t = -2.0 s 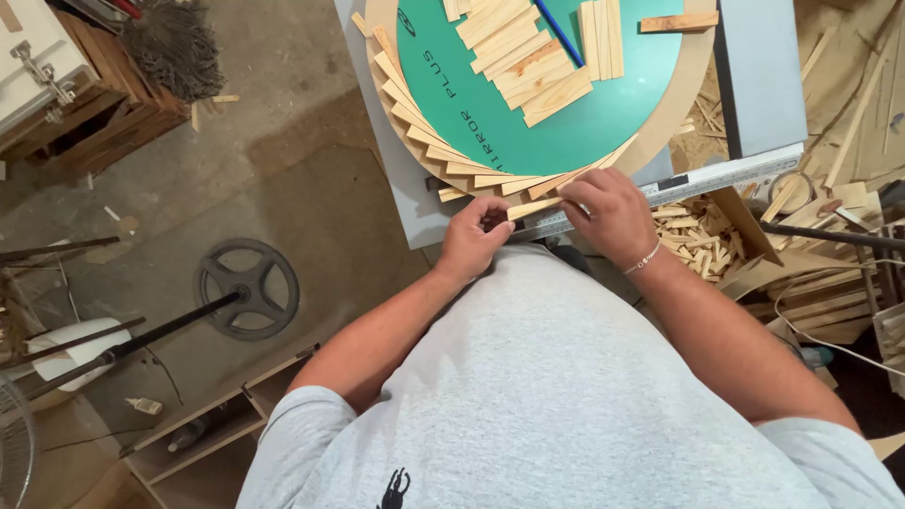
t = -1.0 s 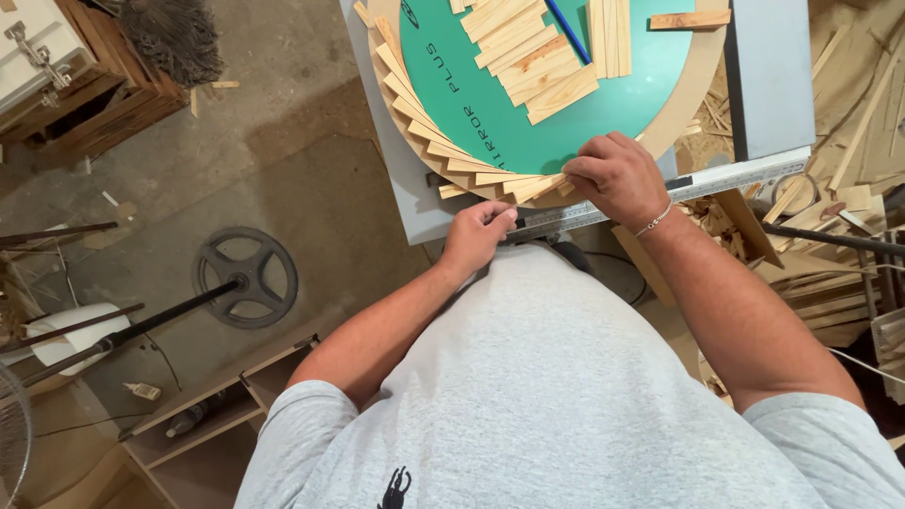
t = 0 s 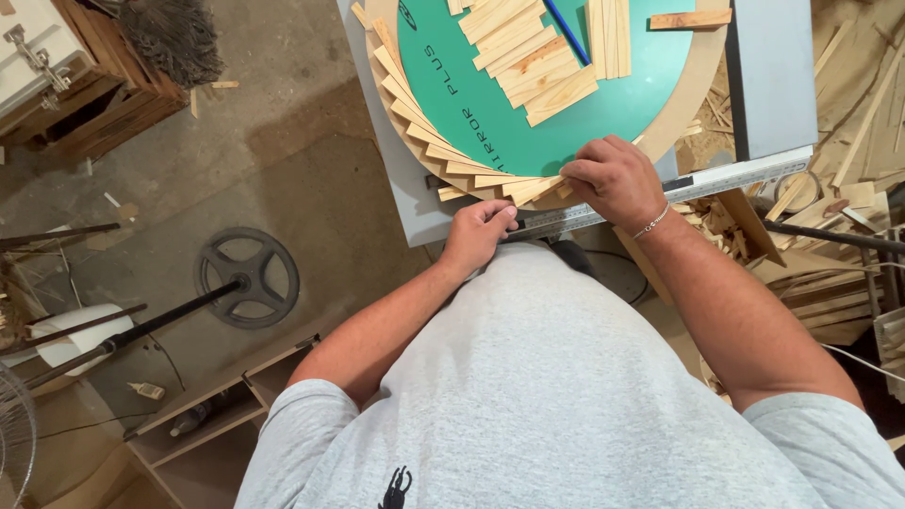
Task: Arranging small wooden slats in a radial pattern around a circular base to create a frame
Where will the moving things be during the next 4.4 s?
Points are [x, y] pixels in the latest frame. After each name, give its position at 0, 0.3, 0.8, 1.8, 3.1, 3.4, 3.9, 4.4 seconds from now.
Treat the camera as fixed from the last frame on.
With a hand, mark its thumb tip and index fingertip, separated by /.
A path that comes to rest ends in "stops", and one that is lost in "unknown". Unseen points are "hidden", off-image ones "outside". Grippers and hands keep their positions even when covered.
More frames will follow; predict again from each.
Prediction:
small pale wooden slat: [546, 188] [545, 188] [546, 188] [545, 187] [619, 198] [652, 172] [651, 155] [645, 150]
left hand: [511, 211]/[514, 206] [510, 211]/[514, 206] [509, 214]/[515, 205] [509, 213]/[514, 203] [542, 232]/[547, 221] [545, 225]/[547, 216] [507, 219]/[513, 212] [481, 219]/[485, 213]
right hand: [569, 177]/[566, 175] [567, 176]/[566, 174] [568, 175]/[568, 174] [568, 176]/[568, 173] [658, 178]/[655, 185] [677, 148]/[676, 149] [663, 132]/[666, 117] [638, 157]/[654, 156]

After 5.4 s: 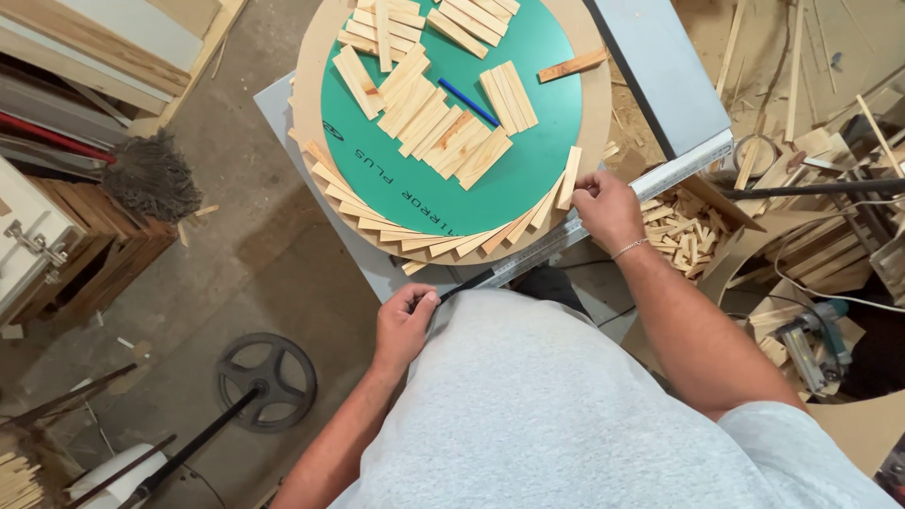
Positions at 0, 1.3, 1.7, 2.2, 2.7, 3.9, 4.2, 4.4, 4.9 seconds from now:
small pale wooden slat: [486, 164] [486, 164] [486, 164] [486, 164] [486, 164] [495, 169] [510, 150] [608, 124] [589, 153]
left hand: [431, 295]/[436, 292] [435, 299]/[439, 293] [433, 298]/[438, 292] [432, 299]/[436, 294] [433, 293]/[437, 287] [362, 271]/[338, 267] [372, 255]/[353, 255] stops
right hand: [577, 197]/[576, 190] [567, 208]/[573, 200] [564, 200]/[572, 195] [559, 218]/[573, 177] [563, 214]/[571, 183] [514, 164]/[517, 154] [529, 151]/[522, 143] [612, 127]/[599, 103] [605, 150]/[589, 136]

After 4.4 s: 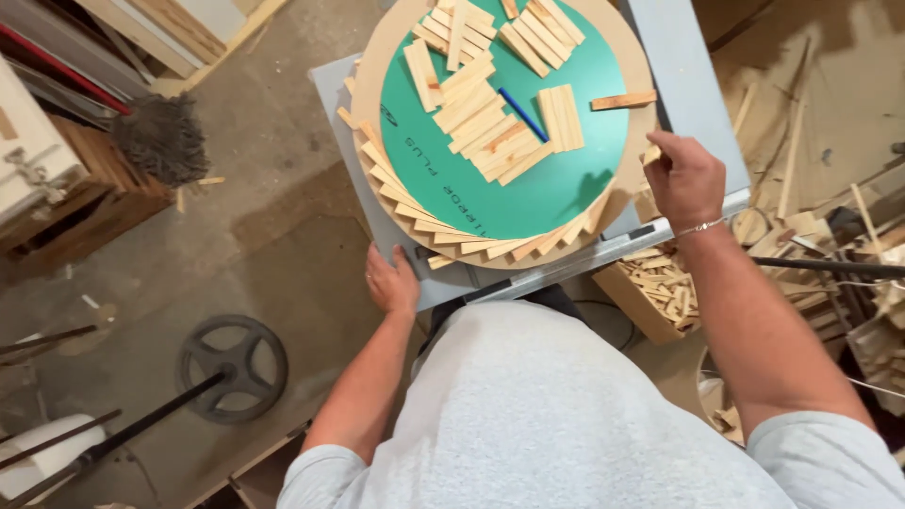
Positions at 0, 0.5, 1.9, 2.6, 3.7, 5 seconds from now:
small pale wooden slat: [651, 156] [631, 179] [643, 175] [668, 171] [651, 155] [657, 165]
left hand: [396, 249]/[373, 243] [398, 249]/[373, 248] [399, 251]/[383, 262] [399, 250]/[384, 261] [439, 283]/[437, 278] [464, 277]/[470, 275]
right hand: [652, 160]/[646, 135] [640, 181]/[628, 165] [629, 156]/[640, 152] [637, 195]/[648, 191] [629, 172]/[635, 163] [622, 187]/[626, 180]

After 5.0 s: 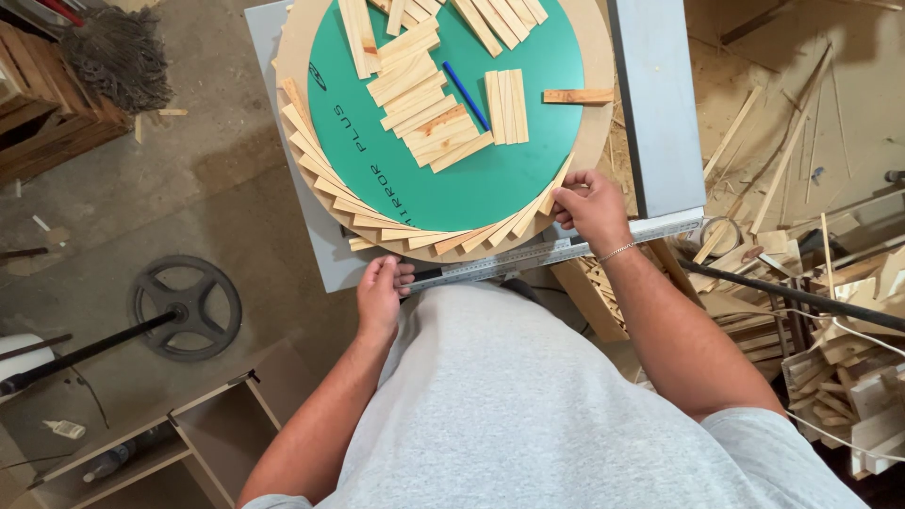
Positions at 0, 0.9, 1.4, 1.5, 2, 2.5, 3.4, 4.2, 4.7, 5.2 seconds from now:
small pale wooden slat: [556, 185] [419, 236] stops
small pale wooden slat: [519, 106] [519, 106] [519, 106] [519, 106] [519, 106] [519, 106] [519, 106] [454, 173] [457, 188] [447, 254]
left hand: [389, 260]/[397, 259] [281, 206]/[314, 203] [268, 179]/[316, 185] [258, 168]/[317, 171] [240, 109]/[306, 118] [315, 221]/[338, 215] [261, 108]/[299, 123] [279, 230]/[292, 229] [340, 256]/[341, 259] [433, 289]/[429, 269]
right hand: [555, 192]/[564, 185] [620, 50]/[613, 61] [610, 74]/[608, 75] [610, 88]/[610, 91] [607, 149]/[609, 158] [614, 72]/[609, 77] [600, 169]/[601, 172] [495, 162]/[502, 154] [493, 214]/[498, 206] [453, 266]/[455, 270]

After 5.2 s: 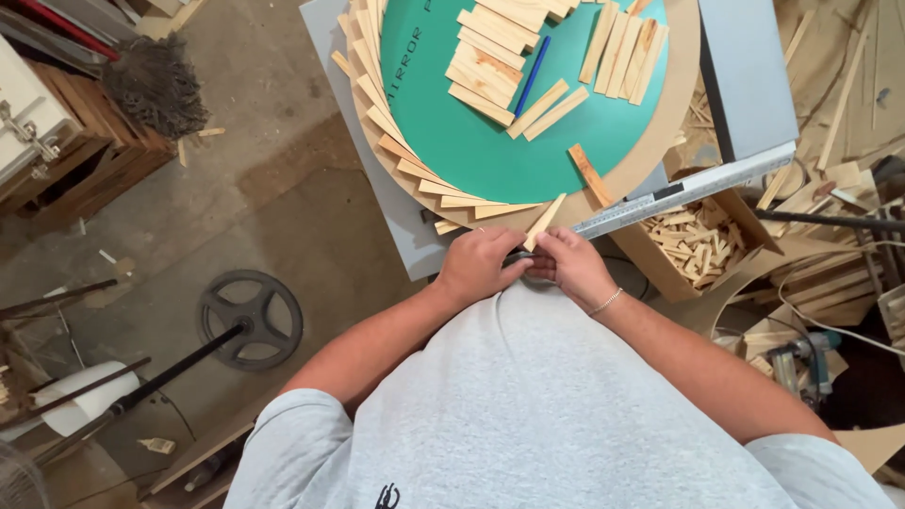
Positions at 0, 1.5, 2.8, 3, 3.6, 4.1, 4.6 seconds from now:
small pale wooden slat: [544, 222] [528, 213] stops
small pale wooden slat: [556, 113] [556, 113] [545, 121] [546, 121] [568, 223] [569, 218] [559, 211]
left hand: [528, 261]/[521, 241] [505, 260]/[505, 245] [492, 262]/[491, 255] [487, 263]/[486, 259] [517, 245]/[518, 228] [524, 241]/[524, 222] [537, 254]/[534, 244]
right hand: [538, 236]/[539, 241] [540, 218]/[547, 200] [570, 117]/[572, 114] [581, 113]/[575, 114] [577, 244]/[580, 232] [563, 232]/[568, 236] [567, 230]/[574, 236]

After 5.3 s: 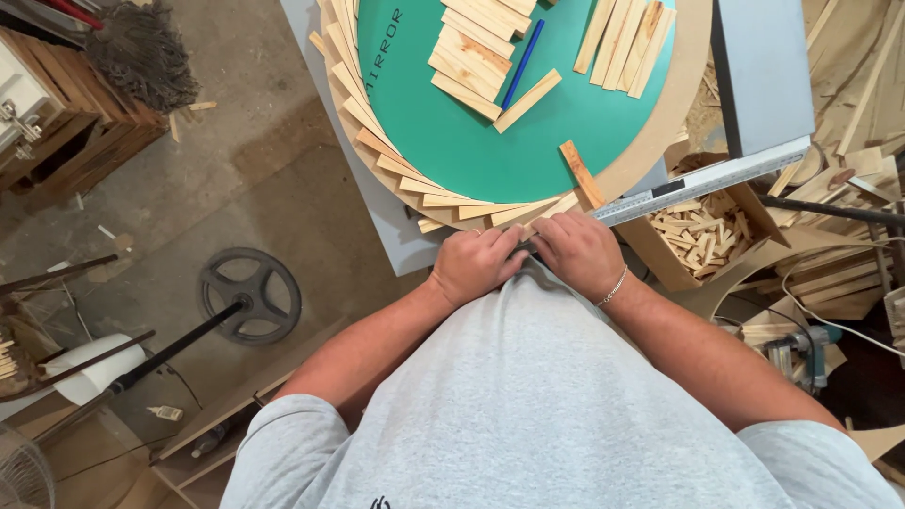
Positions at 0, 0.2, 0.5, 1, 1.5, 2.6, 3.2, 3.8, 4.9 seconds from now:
small pale wooden slat: [550, 213] [552, 213] [551, 211] [548, 209] hidden [526, 219] [523, 221] [530, 211] [538, 207]
left hand: [521, 251]/[518, 232] [522, 242]/[522, 234] [524, 244]/[524, 241] [463, 248]/[460, 239] [459, 236]/[444, 211] [459, 220]/[441, 216] [463, 219]/[449, 210] [462, 215]/[450, 208] [497, 233]/[496, 220]
right hand: [534, 237]/[537, 226] [538, 237]/[537, 224] [540, 231]/[546, 229] [537, 223]/[548, 226] [507, 232]/[506, 207] [526, 197]/[536, 200] [527, 212]/[539, 215] [532, 216]/[535, 203] [526, 234]/[529, 223]

